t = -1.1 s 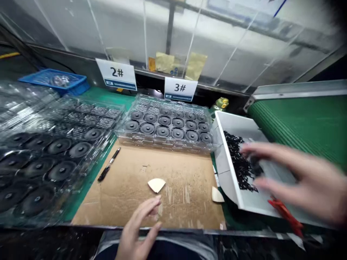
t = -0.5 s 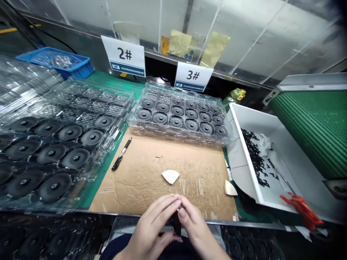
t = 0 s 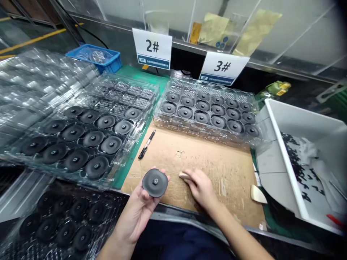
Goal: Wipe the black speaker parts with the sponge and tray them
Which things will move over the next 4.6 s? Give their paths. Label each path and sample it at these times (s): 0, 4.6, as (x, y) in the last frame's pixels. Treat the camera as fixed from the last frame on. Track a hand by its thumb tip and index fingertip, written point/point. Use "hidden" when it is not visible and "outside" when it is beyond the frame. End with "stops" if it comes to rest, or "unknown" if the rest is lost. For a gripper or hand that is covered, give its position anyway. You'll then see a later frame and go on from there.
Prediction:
black round speaker part: (155, 183) (219, 215)
white wedge-shaped sponge: (184, 176) (221, 196)
left hand: (147, 188)/(154, 170) (211, 215)/(210, 195)
right hand: (188, 177)/(183, 172) (246, 211)/(228, 202)

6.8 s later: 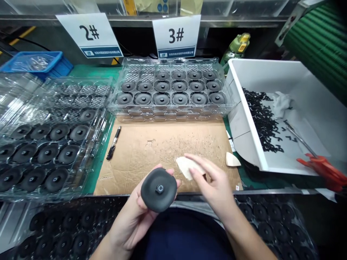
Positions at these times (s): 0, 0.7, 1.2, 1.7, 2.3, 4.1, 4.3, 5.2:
black round speaker part: (159, 190) (148, 191) (142, 199) (147, 201) (154, 205) hidden hidden (143, 191)
white wedge-shaped sponge: (188, 167) (158, 175) (173, 175) (149, 199) (150, 204) (126, 193) (117, 192) (160, 163)
left hand: (151, 196)/(160, 168) (136, 200)/(147, 170) (130, 210)/(146, 174) unknown
right hand: (190, 173)/(183, 159) (163, 198)/(146, 184) (179, 173)/(171, 164) (169, 218)/(140, 219) (192, 213)/(172, 206) (145, 203)/(123, 201) (141, 190)/(122, 189) (166, 178)/(160, 167)

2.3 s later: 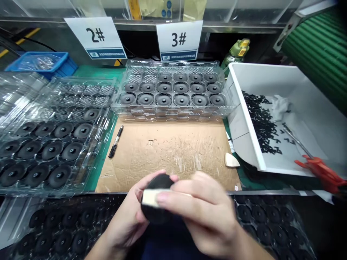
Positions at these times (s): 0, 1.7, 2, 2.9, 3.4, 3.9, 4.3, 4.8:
black round speaker part: (158, 198) hidden hidden (146, 186) (150, 204) (166, 193) (166, 186) (166, 197)
white wedge-shaped sponge: (155, 198) (131, 188) (123, 186) (161, 162) stops
right hand: (195, 205)/(176, 196) (151, 196)/(130, 193) (147, 183)/(129, 182) (169, 175)/(163, 164) (162, 212)/(156, 198) (175, 200)/(177, 196) (179, 187)/(180, 182) (177, 204)/(176, 198)

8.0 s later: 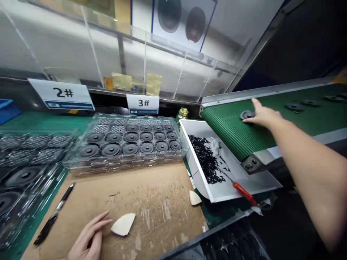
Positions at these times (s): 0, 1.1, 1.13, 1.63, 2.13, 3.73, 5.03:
black round speaker part: (248, 115) outside outside outside (104, 251) outside hidden
white wedge-shaped sponge: (124, 225) (124, 225) (124, 225) (119, 223) (134, 230) (134, 224) (113, 259)
left hand: (102, 230)/(108, 225) outside/(109, 245) outside/(108, 245) outside/(93, 241) outside/(105, 228) outside/(149, 244) unknown
right hand: (245, 107)/(260, 100) outside/(109, 241) outside/(109, 242) (119, 231)/(114, 218) (137, 236)/(129, 229) (146, 228)/(132, 224) (145, 247)/(126, 238)

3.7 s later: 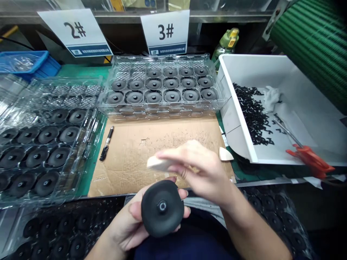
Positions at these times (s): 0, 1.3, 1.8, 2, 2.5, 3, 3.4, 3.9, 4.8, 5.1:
black round speaker part: (162, 208) hidden hidden hidden (139, 176) (140, 169) (138, 180) (136, 180) (136, 172) (138, 173)
white wedge-shaped sponge: (159, 163) (136, 186) (145, 173) (135, 176) (165, 163) (131, 182) (144, 189) (177, 164) (164, 171) (190, 154)
right hand: (171, 170)/(155, 163) (170, 188)/(148, 175) (155, 180)/(137, 178) (151, 184)/(128, 181) (170, 162)/(163, 157) (138, 187)/(124, 175) (153, 192)/(138, 187) (182, 163)/(176, 155) (171, 175)/(163, 164) (193, 154)/(191, 142)

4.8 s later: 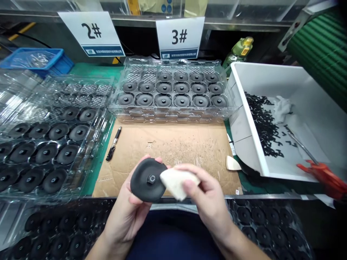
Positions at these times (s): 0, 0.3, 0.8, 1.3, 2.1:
black round speaker part: (149, 181) (151, 181) (144, 192) (158, 204) (164, 184)
white wedge-shaped sponge: (178, 182) (203, 165) (139, 167) (137, 188) (173, 163)
left hand: (144, 188)/(146, 161) (151, 188)/(148, 160) (147, 188)/(154, 166) (157, 198)/(167, 172) (168, 201)/(152, 167)
right hand: (184, 187)/(176, 174) (206, 165)/(203, 152) (155, 187)/(142, 164) (163, 193)/(140, 191) (184, 174)/(179, 162)

